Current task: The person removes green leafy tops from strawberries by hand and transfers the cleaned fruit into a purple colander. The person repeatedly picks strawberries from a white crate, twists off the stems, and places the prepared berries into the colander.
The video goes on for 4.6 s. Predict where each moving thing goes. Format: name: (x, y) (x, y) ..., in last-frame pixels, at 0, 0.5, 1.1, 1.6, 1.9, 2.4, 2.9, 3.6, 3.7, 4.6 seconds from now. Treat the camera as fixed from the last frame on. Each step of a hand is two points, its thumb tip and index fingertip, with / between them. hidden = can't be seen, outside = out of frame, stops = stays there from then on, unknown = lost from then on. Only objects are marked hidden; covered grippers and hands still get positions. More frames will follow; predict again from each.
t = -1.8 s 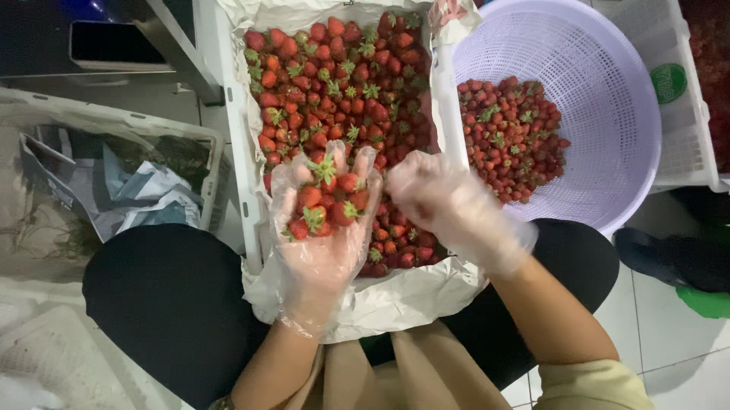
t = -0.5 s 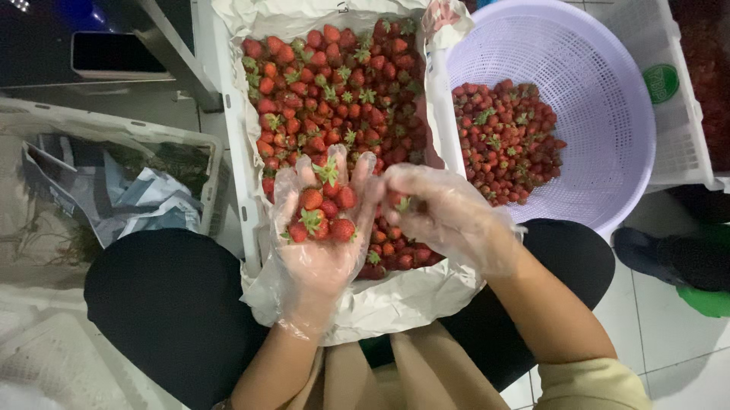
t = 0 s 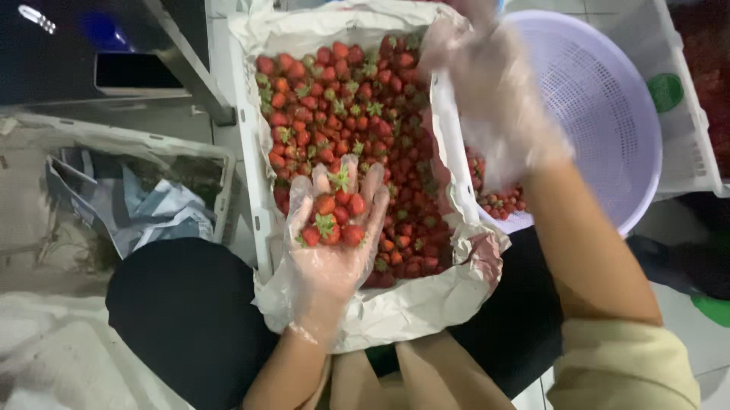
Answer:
handful of strawberries: (333, 216) (330, 212) (326, 212) (325, 213) (330, 210) (339, 213) (344, 219) (356, 215) (357, 214) (359, 222)
left hand: (304, 196)/(320, 168) (295, 194)/(314, 167) (294, 195)/(306, 162) (299, 198)/(315, 157) (310, 195)/(314, 164) (299, 188)/(312, 163) (317, 195)/(335, 165) (305, 199)/(344, 181) (307, 199)/(339, 186) (286, 219)/(332, 170)
right hand: (436, 21)/(402, 53) (365, 204)/(364, 187) (408, 177)/(401, 187) (352, 232)/(353, 219) (375, 196)/(356, 204) (368, 187)/(360, 198) (364, 194)/(353, 202) (380, 178)/(357, 199) (381, 174)/(356, 198) (392, 185)/(349, 186)

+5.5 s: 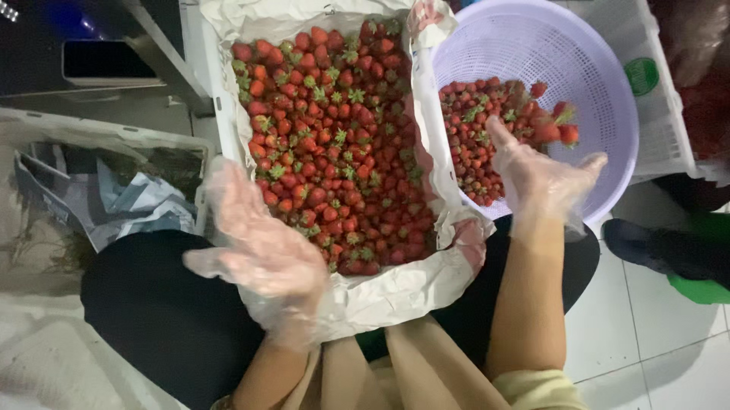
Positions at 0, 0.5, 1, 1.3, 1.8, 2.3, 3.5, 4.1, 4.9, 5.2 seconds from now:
handful of strawberries: hidden hidden hidden hidden hidden hidden hidden (341, 190) (322, 198) (324, 202)
left hand: (236, 252)/(229, 177) (151, 250)/(168, 175) (165, 231)/(195, 171) (176, 218)/(214, 169) (195, 209)/(240, 171) (191, 202)/(232, 168) (224, 191)/(256, 166) (301, 183)/(336, 175) (291, 179)/(307, 169) (297, 178)/(298, 178)
right hand: (602, 150)/(534, 126) (306, 237)/(287, 184) (287, 223)/(281, 174) (290, 221)/(281, 177) (291, 245)/(287, 212) (312, 271)/(288, 235) (334, 263)/(315, 259) (329, 214)/(333, 203) (385, 168)/(368, 148) (363, 220)/(367, 196)

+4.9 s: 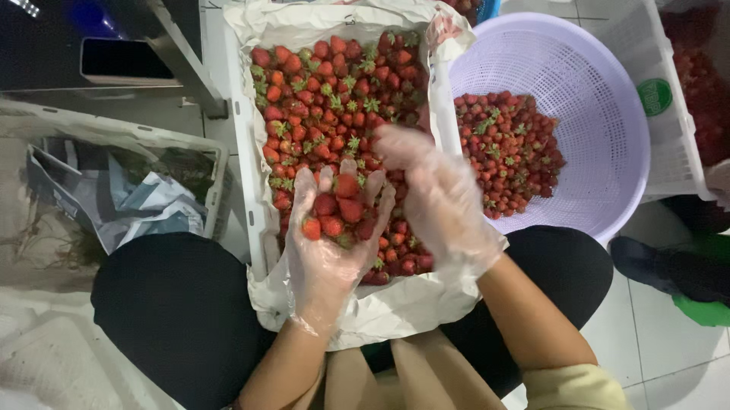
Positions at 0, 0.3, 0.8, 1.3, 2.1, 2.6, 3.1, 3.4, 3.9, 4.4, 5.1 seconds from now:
handful of strawberries: (339, 210) (342, 214) (336, 209) (344, 214) (341, 222) (340, 223) (334, 227) (334, 226) (346, 226) (353, 219) (371, 232)
left hand: (309, 190)/(325, 180) (317, 189)/(317, 189) (304, 187)/(321, 175) (311, 188)/(321, 176) (306, 193)/(327, 174) (299, 189)/(325, 176) (303, 195)/(326, 179) (306, 196)/(325, 178) (320, 193)/(323, 178) (310, 192)/(340, 175) (343, 207)/(347, 169)
right hand: (408, 184)/(390, 163) (380, 233)/(385, 209) (396, 203)/(397, 187) (428, 180)/(409, 169) (431, 180)/(405, 190) (428, 169)/(412, 183) (407, 182)/(396, 185) (442, 152)/(400, 175) (376, 221)/(393, 208) (376, 200)/(359, 186) (378, 200)/(367, 188)

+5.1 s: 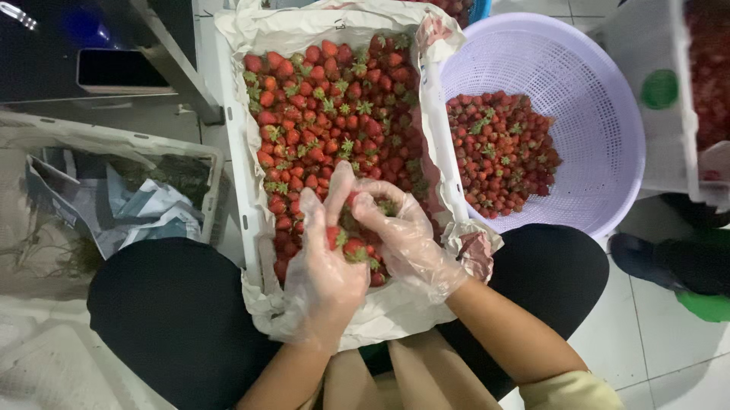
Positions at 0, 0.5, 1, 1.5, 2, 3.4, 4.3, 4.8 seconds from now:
handful of strawberries: (355, 233) (368, 218) (524, 163) hidden hidden hidden hidden hidden
left hand: (323, 210)/(328, 172) (354, 252)/(354, 194) (233, 299)/(240, 205) (165, 282)/(178, 201) (179, 276)/(197, 206) (209, 226)/(244, 192) (231, 200)/(261, 176) (229, 203)/(254, 181)
right hand: (361, 201)/(352, 190) (383, 184)/(362, 191) (542, 152)/(531, 149) (418, 99)/(448, 52) (338, 99)/(371, 47) (338, 135)/(348, 104) (323, 241)/(320, 203) (320, 290)/(324, 253)

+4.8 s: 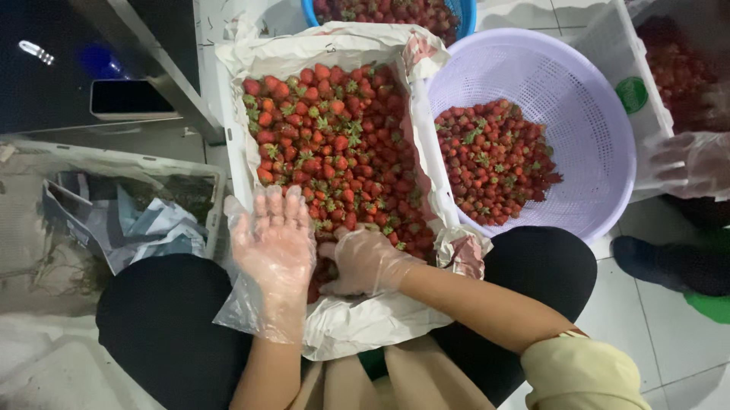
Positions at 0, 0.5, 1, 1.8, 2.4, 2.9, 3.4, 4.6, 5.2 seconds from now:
handful of strawberries: hidden hidden (350, 197) (322, 224) (315, 226) (309, 230) (314, 230) (326, 231) (319, 232)
left hand: (239, 214)/(262, 193) (261, 212)/(283, 190) (282, 207)/(309, 189) (288, 203)/(307, 189) (281, 196)/(304, 200) (280, 207)/(301, 193) (285, 200)/(311, 186) (291, 198)/(319, 174) (281, 203)/(319, 169)
right hand: (326, 296)/(330, 261) (319, 292)/(331, 269) (327, 233)/(336, 220) (344, 243)/(342, 205) (392, 181)/(375, 188) (370, 192)/(362, 196) (370, 165)/(352, 202) (392, 153)/(360, 176) (339, 220)/(348, 207)

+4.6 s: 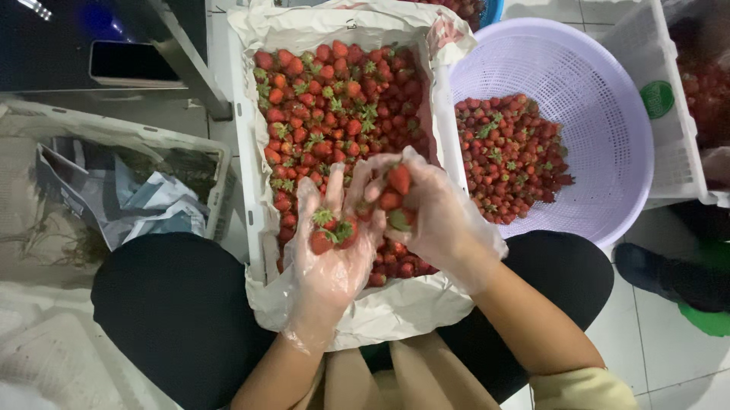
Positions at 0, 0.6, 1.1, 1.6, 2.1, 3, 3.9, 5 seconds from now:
handful of strawberries: (340, 225) (333, 227) (355, 231) (376, 228) (581, 144) (430, 229) (423, 234) hidden
left hand: (306, 189)/(336, 165) (295, 193)/(336, 160) (329, 230)/(344, 180) (347, 224)/(340, 192) (318, 235)/(319, 193) (441, 248)/(433, 230) (425, 259)/(406, 234) (325, 209)/(290, 181)
right hand: (415, 148)/(379, 169) (356, 215)/(365, 202) (372, 176)/(342, 192) (389, 187)/(374, 199) (618, 112)/(594, 124) (445, 191)/(422, 205) (439, 191)/(421, 211) (430, 130)/(404, 134)

